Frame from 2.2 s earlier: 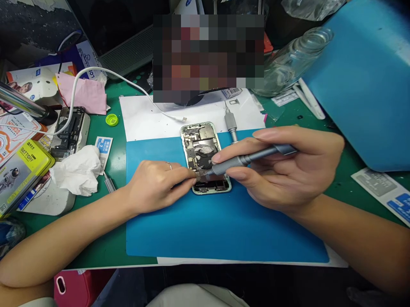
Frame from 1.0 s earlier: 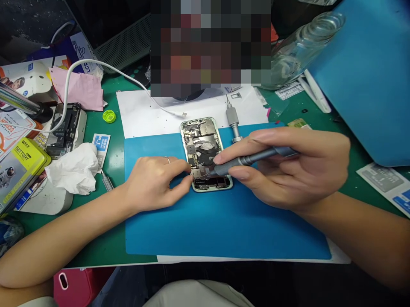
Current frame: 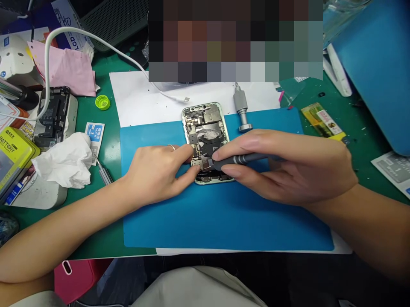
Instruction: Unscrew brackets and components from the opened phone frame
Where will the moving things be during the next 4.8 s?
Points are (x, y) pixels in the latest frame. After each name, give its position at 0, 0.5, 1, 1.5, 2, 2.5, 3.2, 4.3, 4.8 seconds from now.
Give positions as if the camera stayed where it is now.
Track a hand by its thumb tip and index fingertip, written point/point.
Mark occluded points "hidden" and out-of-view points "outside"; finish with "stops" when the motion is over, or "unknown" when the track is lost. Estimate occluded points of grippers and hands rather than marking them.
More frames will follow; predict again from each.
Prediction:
dark gray screwdriver with silver rings: (245, 159) (242, 161) (235, 163) (232, 166) (226, 171) (227, 169) (219, 173) hidden hidden
right hand: (218, 166)/(209, 160) (218, 168)/(211, 163) (227, 174)/(230, 148) (232, 172)/(214, 156) (235, 174)/(211, 170) (232, 169)/(211, 168) (226, 170)/(204, 173) (220, 186)/(201, 189) unknown

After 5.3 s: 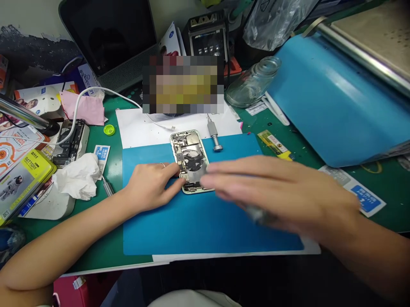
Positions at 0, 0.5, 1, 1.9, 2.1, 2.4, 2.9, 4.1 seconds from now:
dark gray screwdriver with silver rings: (256, 214) (234, 139) (223, 145) hidden hidden hidden hidden (262, 139)
silver screwdriver with wide end cap: (213, 130) (213, 130) (213, 130) hidden hidden hidden (211, 134) (216, 138)
slim silver screwdriver: (108, 188) (108, 188) (103, 198) (131, 199) (138, 199) (147, 180) (147, 159) (154, 175)
left hand: (183, 180)/(175, 179) (181, 185)/(171, 191) (115, 211)/(113, 217) (144, 208)/(140, 214) (149, 212)/(145, 213) (160, 193)/(151, 186) (163, 165)/(156, 155) (156, 164)/(158, 161)
right hand: (229, 195)/(205, 192) (234, 137)/(216, 143) (225, 144)/(213, 150) (214, 155)/(205, 154) (215, 156)/(208, 155) (217, 157)/(213, 158) (217, 159)/(203, 156) (295, 136)/(259, 121)

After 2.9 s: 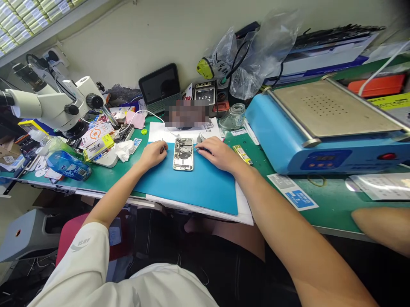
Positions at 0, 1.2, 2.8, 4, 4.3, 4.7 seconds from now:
dark gray screwdriver with silver rings: hidden (209, 136) (196, 136) (200, 145) (197, 142) (197, 142)
slim silver screwdriver: (162, 148) (162, 154) (166, 139) (166, 139) (166, 139) (161, 139)
left hand: (169, 151)/(168, 146) (165, 147)/(166, 147) (178, 167)/(177, 157) (169, 163)/(176, 155) (165, 160)/(175, 154) (167, 156)/(176, 153)
right hand: (198, 151)/(193, 149) (217, 135)/(212, 129) (195, 146)/(194, 126) (197, 154)/(195, 134) (196, 152)/(195, 129) (197, 153)/(194, 130)

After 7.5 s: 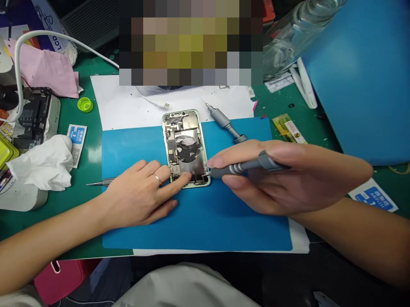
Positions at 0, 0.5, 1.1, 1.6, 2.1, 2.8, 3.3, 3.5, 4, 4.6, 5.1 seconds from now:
dark gray screwdriver with silver rings: hidden hidden (236, 149) (221, 138) (219, 139) (243, 140) (225, 150) (230, 149) (237, 163) (244, 167) (234, 172)
left hand: (175, 201)/(187, 176) (175, 202)/(187, 176) (163, 189)/(186, 174) (176, 191)/(184, 175) (172, 190)/(180, 176) (171, 187)/(178, 174) (170, 191)/(180, 176) (168, 191)/(181, 179) (177, 211)/(190, 188) (177, 212)/(191, 181) (179, 211)/(193, 181)

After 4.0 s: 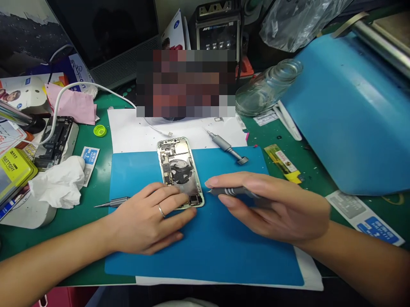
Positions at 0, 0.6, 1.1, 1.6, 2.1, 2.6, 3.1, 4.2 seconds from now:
dark gray screwdriver with silver rings: (236, 192) (241, 196) (234, 199) (228, 199) (228, 198) (225, 200) (222, 200) (222, 196)
right hand: (220, 196)/(222, 187) (219, 199)/(260, 174) (221, 204)/(240, 194) (217, 204)/(229, 192) (216, 202)/(211, 195) (215, 201)/(228, 182) (216, 202)/(222, 194) (212, 199)/(219, 188)

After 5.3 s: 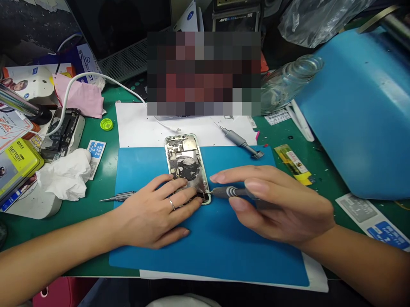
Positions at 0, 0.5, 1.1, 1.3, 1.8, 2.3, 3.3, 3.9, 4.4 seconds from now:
dark gray screwdriver with silver rings: (233, 193) (233, 197) (233, 193) (233, 193) (233, 193) (234, 191) (233, 190) (242, 187) (245, 185)
right hand: (229, 195)/(242, 182) (226, 201)/(241, 189) (232, 197)/(233, 185) (229, 194)/(235, 185) (226, 197)/(233, 184) (224, 195)/(240, 179) (225, 194)/(248, 175) (226, 189)/(256, 164) (230, 189)/(272, 164)

